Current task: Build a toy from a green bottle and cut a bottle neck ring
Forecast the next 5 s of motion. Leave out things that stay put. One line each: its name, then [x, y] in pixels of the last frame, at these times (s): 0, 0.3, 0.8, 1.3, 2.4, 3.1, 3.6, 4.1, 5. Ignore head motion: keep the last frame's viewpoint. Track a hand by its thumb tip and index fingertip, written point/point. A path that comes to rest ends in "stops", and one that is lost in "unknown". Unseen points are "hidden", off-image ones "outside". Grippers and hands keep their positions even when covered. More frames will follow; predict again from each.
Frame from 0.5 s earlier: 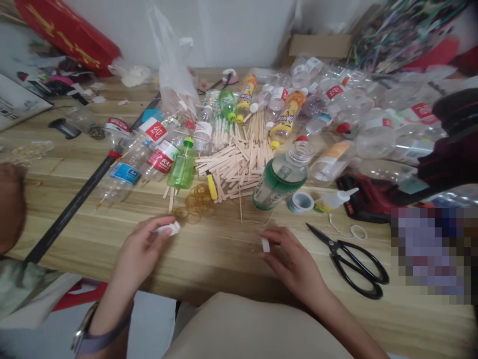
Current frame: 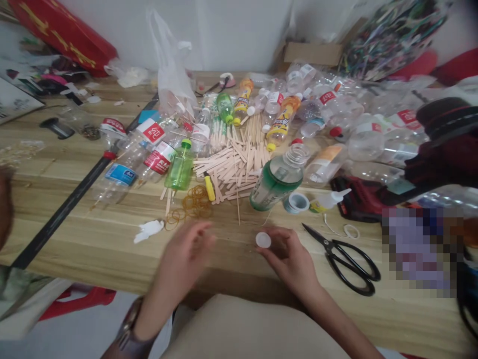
black scissors: [342, 258] [342, 258] [342, 258] [338, 263] [339, 269] [335, 270] [348, 275] [360, 290] [387, 321]
left hand: [209, 235]/[209, 224] [262, 254]/[264, 232] [265, 242]/[266, 239] [248, 250]/[250, 259] [238, 247]/[236, 251] [147, 229]/[150, 231] [141, 228]/[148, 227] [309, 327]/[306, 312] [261, 250]/[264, 244]
right hand: [260, 245]/[266, 235] [266, 253]/[255, 240] [340, 264]/[332, 253] [346, 273]/[339, 257] [333, 270]/[323, 248] [341, 268]/[317, 252] [351, 278]/[329, 247] unknown

